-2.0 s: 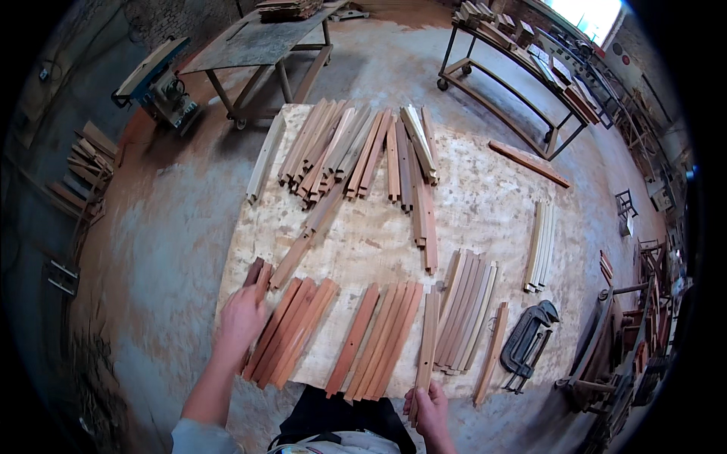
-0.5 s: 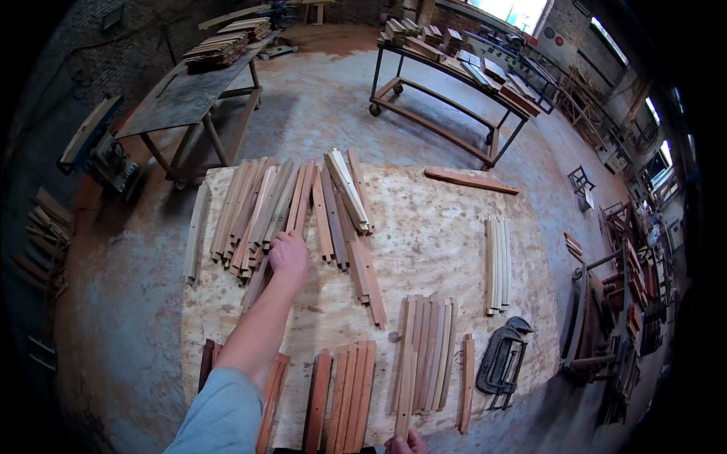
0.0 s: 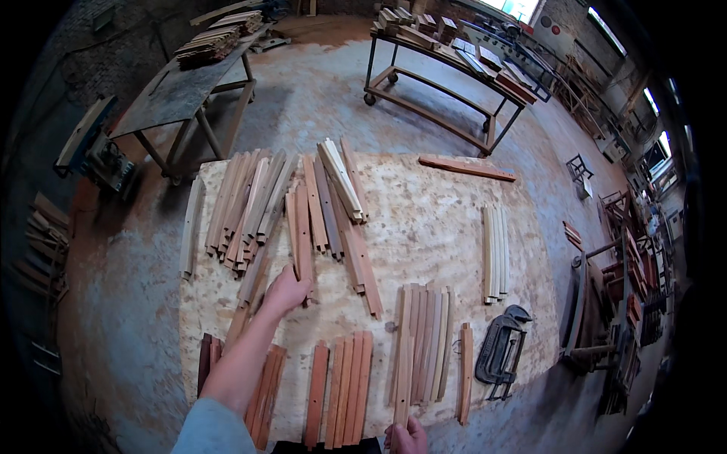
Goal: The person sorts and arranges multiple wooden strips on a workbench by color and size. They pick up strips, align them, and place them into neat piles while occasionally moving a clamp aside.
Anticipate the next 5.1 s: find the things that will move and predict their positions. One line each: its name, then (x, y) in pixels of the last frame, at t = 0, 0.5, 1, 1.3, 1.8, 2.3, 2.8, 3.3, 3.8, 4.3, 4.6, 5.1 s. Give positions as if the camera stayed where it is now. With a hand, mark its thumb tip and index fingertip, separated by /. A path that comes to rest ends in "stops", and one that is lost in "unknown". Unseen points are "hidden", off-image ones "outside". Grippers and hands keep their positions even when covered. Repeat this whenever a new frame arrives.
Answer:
tan wooden strip: (404, 369) (404, 373) (407, 373) (378, 357) (381, 356) (364, 375) (388, 386) (384, 391) (368, 393) (371, 394) (373, 396) (361, 397)
salmon wooden strip: (293, 230) (293, 239) (287, 259) (304, 330) (309, 363) (315, 368) (340, 371) (342, 384) (332, 396) (292, 393) (284, 391) (286, 403)
light orange wooden strip: (303, 230) (298, 235) (298, 265) (321, 337) (328, 382) (343, 387) (365, 387) (361, 394) (349, 400) (347, 399) (347, 399) (340, 396)
left hand: (304, 278)/(293, 271) (305, 278)/(290, 278) (300, 287)/(305, 287) (298, 366)/(321, 364) (309, 417)/(330, 406) (328, 427)/(333, 404) (354, 424)/(353, 404) (358, 427)/(354, 410) (349, 426)/(348, 415) (299, 430)/(299, 426) (284, 431)/(277, 431) (345, 416)/(338, 402)
right hand: (397, 423)/(391, 419) (398, 425)/(393, 421) (398, 422)/(394, 415) (374, 402)/(372, 393) (362, 403)/(361, 397) (346, 415)/(347, 410) (365, 425)/(365, 421) (367, 431)/(364, 421) (357, 432)/(353, 418) (362, 430)/(357, 421) (365, 429)/(359, 420) (354, 434)/(349, 425)

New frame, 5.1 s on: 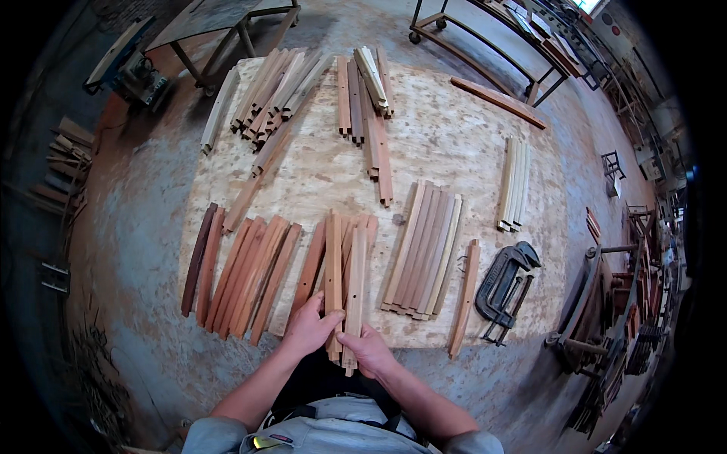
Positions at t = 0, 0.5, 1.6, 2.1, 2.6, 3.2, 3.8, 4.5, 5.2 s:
tan wooden strip: (356, 293) (387, 292) (386, 274) (401, 279) (399, 282) (403, 288) (403, 287) (390, 279) (431, 314)
light orange wooden strip: (334, 281) (310, 284) (369, 277) (368, 283) stops
orange-tan wooden strip: (242, 203) (242, 203) (242, 203) (252, 189) (271, 237) (314, 286) (357, 299) (375, 282) (372, 295)
left hand: (335, 310)/(331, 295) (304, 312)/(307, 311) (358, 325)/(355, 306) (248, 205)/(241, 199) (256, 256)/(268, 254) (296, 313)/(302, 303) (347, 331)/(351, 320) (365, 314)/(360, 307) (388, 217)/(388, 208)
right hand: (339, 334)/(336, 324) (367, 330)/(369, 327) (366, 319)/(370, 301) (375, 325)/(378, 313) (374, 326)/(376, 317) (380, 333)/(380, 325) (379, 330)/(380, 317) (370, 325)/(375, 309) (398, 348)/(399, 340)

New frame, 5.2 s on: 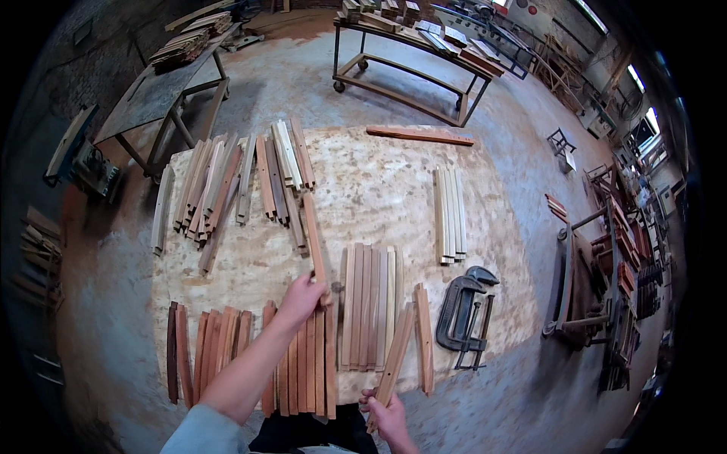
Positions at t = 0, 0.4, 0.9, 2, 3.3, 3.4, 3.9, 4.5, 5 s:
tan wooden strip: (394, 361) (383, 342) (355, 345) (343, 340) (405, 274) (397, 269) (396, 269) (396, 267) (393, 263)
pinkish wooden strip: (315, 244) (298, 340) (282, 350) (328, 353) stops
peach wooden strip: (265, 177) (265, 177) (265, 177) (265, 177) (265, 177) (265, 177) (263, 173) (266, 174) (257, 262)
left hand: (324, 287)/(323, 277) (302, 383)/(308, 376) (288, 397)/(277, 384) (346, 404)/(324, 380) (288, 289)/(284, 284) (272, 228)/(265, 228) (270, 210)/(269, 215) (280, 214)/(274, 217) (255, 280)/(264, 283)
right hand: (371, 398)/(371, 391) (367, 384)/(366, 376) (345, 390)/(344, 376) (341, 390)/(342, 379) (375, 317)/(377, 318) (377, 304)/(379, 306) stops

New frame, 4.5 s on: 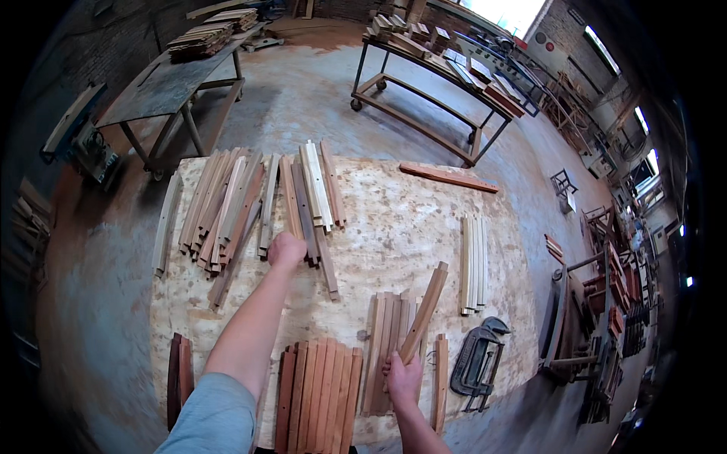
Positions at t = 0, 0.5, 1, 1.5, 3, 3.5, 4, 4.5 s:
tan wooden strip: (421, 318) (419, 313) (418, 311) (416, 312) (412, 320) (389, 355) (378, 371) (375, 369)
peach wooden strip: (291, 201) (281, 306) (268, 385) (272, 393) hidden (273, 401) stops
salmon wooden strip: (333, 184) (333, 184) (333, 184) (333, 184) (365, 288) (379, 368) (362, 397) (351, 392)
left hand: (302, 247)/(293, 249) (277, 323)/(286, 327) (268, 426)/(264, 418) (272, 434)/(262, 430) (350, 346)/(357, 340) (351, 418)/(362, 404) (342, 433)/(351, 424) (340, 420)/(338, 421)
right hand: (394, 353)/(398, 353) (394, 351)/(397, 350) (394, 347)/(396, 349) (393, 347)/(396, 349) (391, 354)/(392, 351) (385, 380)/(376, 375) (372, 403)/(373, 395) (369, 411)/(386, 397)

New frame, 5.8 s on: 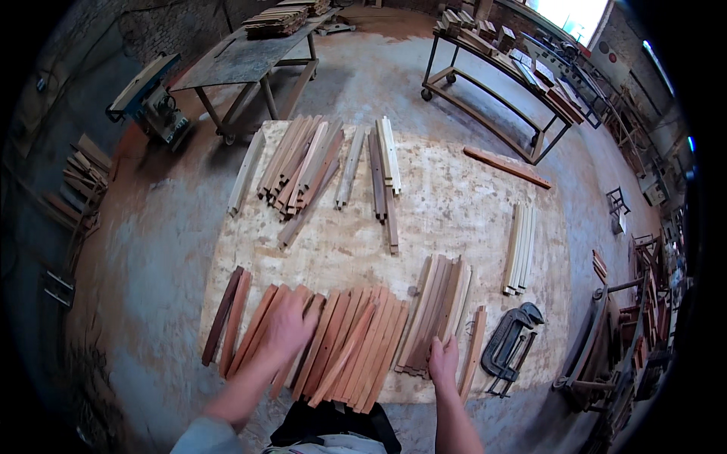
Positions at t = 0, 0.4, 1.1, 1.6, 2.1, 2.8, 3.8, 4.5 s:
tan wooden strip: (452, 312) (450, 308) (448, 307) (450, 305) (451, 305) (456, 308) (453, 305) (437, 315)
reddish wooden strip: (319, 169) (313, 164) (324, 316) (343, 332) (335, 343) stops
light orange wooden strip: hidden hidden (291, 185) (291, 185) (291, 185) (300, 180) (285, 257) (395, 312)
left hand: (312, 308)/(301, 292) (298, 206)/(295, 200) (315, 354)/(321, 346) (330, 372)/(319, 355) (292, 266)/(279, 251) (297, 215)/(287, 218) (271, 293)/(284, 299) (374, 363)/(374, 364)
right hand: (435, 338)/(437, 338) (435, 343)/(437, 343) (434, 339)/(434, 340) (434, 335)/(435, 338) (437, 339)/(436, 341) (439, 341)/(438, 339) (435, 336)/(435, 340) (424, 345)/(418, 346)

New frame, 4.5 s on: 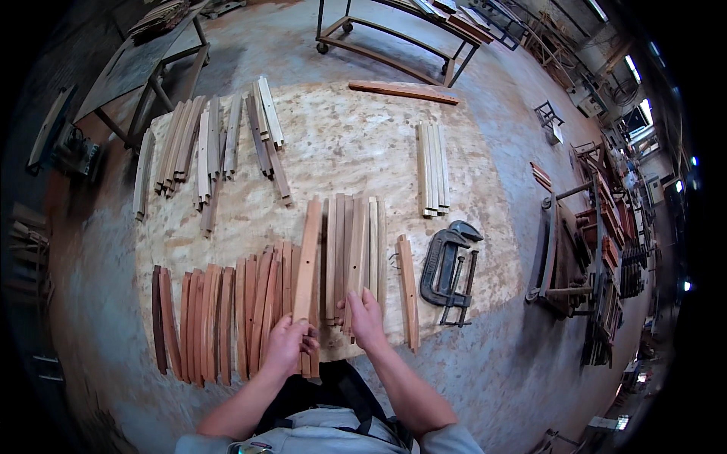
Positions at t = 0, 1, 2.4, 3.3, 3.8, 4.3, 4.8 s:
tan wooden strip: (356, 257) (357, 250) (373, 246) (402, 251) (395, 255) (398, 242) (390, 230)
light orange wooden strip: (307, 264) (289, 313) (295, 325) hidden hidden hidden hidden
pale pink wooden strip: (203, 155) (203, 155) (206, 166) (320, 251) (320, 246) (324, 242) (324, 229)
left hand: (303, 322)/(304, 324) (291, 372)/(277, 379) (212, 208)/(218, 207) (319, 314)/(310, 307) (323, 308)/(307, 293) (334, 303)/(319, 292) (326, 281)/(314, 276)
right hand: (351, 291)/(346, 294) (358, 281)/(357, 285) (366, 281)/(365, 281) (383, 286)/(385, 282) (380, 291)/(381, 287) (382, 279)/(384, 274) (376, 267)/(384, 257)

